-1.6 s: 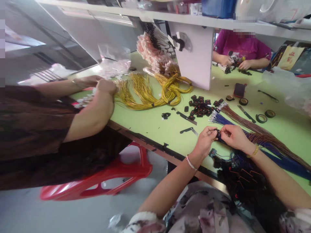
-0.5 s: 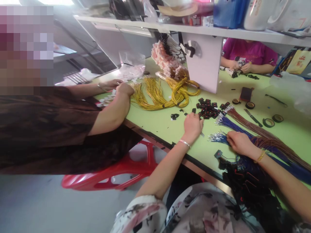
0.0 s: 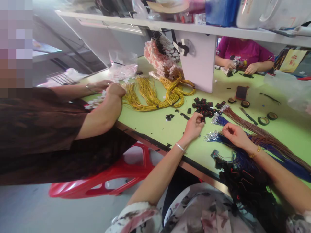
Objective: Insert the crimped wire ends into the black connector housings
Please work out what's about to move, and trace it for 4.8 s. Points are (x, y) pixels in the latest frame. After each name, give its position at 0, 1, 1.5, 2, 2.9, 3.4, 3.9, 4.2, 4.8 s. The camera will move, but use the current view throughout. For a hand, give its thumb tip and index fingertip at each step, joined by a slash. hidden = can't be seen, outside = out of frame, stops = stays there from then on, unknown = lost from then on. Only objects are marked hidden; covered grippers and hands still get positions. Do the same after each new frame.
black connector housing: (202, 119) (219, 133) (218, 135) (219, 131) (219, 133) (220, 135) stops
left hand: (204, 123)/(204, 118) (221, 136)/(219, 129) (219, 137)/(218, 130) (222, 132)/(221, 128) (220, 131)/(219, 128) (222, 133)/(220, 130) (223, 132)/(221, 131) stops
right hand: (223, 132)/(224, 134) (224, 136)/(225, 138) (223, 138)/(223, 140) (228, 120)/(229, 121) (225, 134)/(227, 136) (224, 136)/(225, 138) (225, 133)/(225, 135) (228, 115)/(229, 116) (224, 113)/(225, 115)

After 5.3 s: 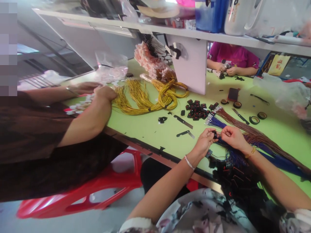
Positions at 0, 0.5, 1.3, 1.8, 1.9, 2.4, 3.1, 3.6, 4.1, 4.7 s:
black connector housing: hidden hidden hidden hidden hidden hidden (209, 128) (213, 132) (214, 134) (213, 137)
blue crimped wire: hidden hidden hidden hidden hidden hidden (233, 143) (235, 146) (233, 148) (232, 150)
left hand: (216, 133)/(215, 131) (216, 133)/(215, 131) (218, 135)/(216, 134) (260, 194)/(265, 186) (266, 198)/(266, 186) (198, 119)/(197, 119) (210, 128)/(209, 123) (213, 132)/(213, 127) (215, 133)/(214, 128) (216, 135)/(215, 131)
right hand: (222, 135)/(223, 137) (222, 136)/(222, 138) (220, 138)/(222, 141) (218, 143)/(220, 141) (218, 142)/(219, 141) (220, 138)/(220, 140) (217, 131)/(219, 132) (220, 133)/(221, 137) (219, 134)/(220, 138) (217, 137)/(218, 141)

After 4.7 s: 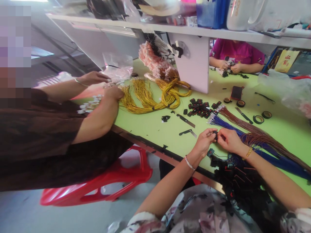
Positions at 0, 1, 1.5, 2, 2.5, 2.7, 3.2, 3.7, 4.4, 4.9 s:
blue crimped wire: hidden (237, 127) (236, 140) (236, 142) (236, 145) (236, 143) (236, 144) (236, 144) hidden hidden
brown crimped wire: hidden hidden hidden hidden hidden hidden hidden hidden (249, 127) (240, 130)
right hand: (219, 136)/(220, 140) (217, 112)/(219, 114) (221, 131)/(222, 134) (221, 134)/(222, 137) (219, 136)/(221, 138) (219, 134)/(220, 137) (218, 135)/(219, 137) (218, 135)/(219, 138) (235, 112)/(234, 113) (219, 124)/(220, 125)

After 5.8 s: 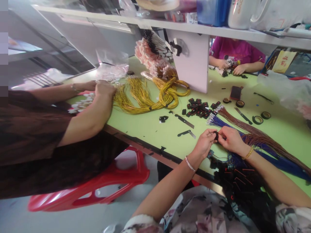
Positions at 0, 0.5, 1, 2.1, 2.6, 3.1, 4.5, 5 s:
black connector housing: hidden hidden hidden (196, 118) (211, 126) (212, 130) stops
left hand: (217, 135)/(216, 132) (223, 139)/(222, 134) (224, 136)/(229, 134) (195, 124)/(197, 116) (212, 130)/(213, 122) (212, 129)/(213, 126) (211, 130)/(210, 128) (212, 131)/(211, 128)
right hand: (221, 136)/(222, 138) (223, 132)/(224, 135) (221, 140)/(220, 142) (217, 131)/(218, 133) (219, 132)/(220, 134) (219, 134)/(221, 137) (225, 122)/(225, 124) (213, 119)/(214, 121)

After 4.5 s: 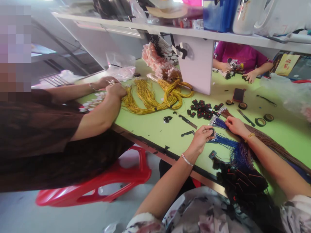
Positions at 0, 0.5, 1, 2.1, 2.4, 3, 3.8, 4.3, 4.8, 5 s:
black connector housing: (212, 132) (214, 132) (214, 132) (216, 133) (215, 134) (215, 133) (216, 134) (218, 137) hidden hidden
blue crimped wire: (241, 135) (236, 133) (236, 142) hidden hidden hidden hidden hidden hidden hidden
brown crimped wire: hidden hidden hidden hidden (247, 130) (243, 132) (243, 141) (242, 144) hidden hidden
left hand: (214, 131)/(213, 129) (215, 132)/(214, 129) (214, 132)/(214, 129) (218, 133)/(216, 131) (217, 133)/(215, 131) (216, 133)/(215, 131) (218, 134)/(216, 131) (219, 136)/(218, 133) (258, 186)/(268, 180) (208, 122)/(211, 120)
right hand: (227, 123)/(227, 125) (216, 120)/(216, 122) (220, 134)/(222, 137) (227, 121)/(227, 123) (231, 118)/(231, 119) (220, 122)/(221, 124) (222, 135)/(223, 137) (222, 136)/(224, 139) stops

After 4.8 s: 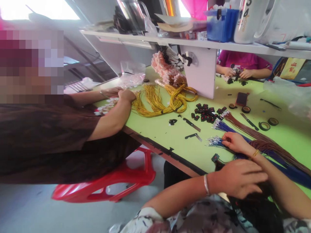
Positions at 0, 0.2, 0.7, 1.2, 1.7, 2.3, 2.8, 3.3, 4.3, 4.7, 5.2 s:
black connector housing: hidden hidden (200, 118) (219, 134) (220, 136) stops
blue crimped wire: hidden hidden hidden hidden hidden hidden hidden (246, 140) (242, 132) (242, 141) (241, 150)
left hand: (260, 190)/(270, 184) (211, 125)/(214, 123) (200, 122)/(202, 116) (219, 134)/(219, 131) (220, 135)/(219, 132) stops
right hand: (223, 142)/(224, 143) (224, 140)/(225, 143) (226, 138)/(226, 140) (227, 139)/(227, 141) (226, 140)/(227, 142) (224, 140)/(225, 142) (230, 129)/(231, 129) (233, 127)/(234, 129) (220, 123)/(222, 123) (223, 131)/(224, 133) (227, 140)/(227, 141)

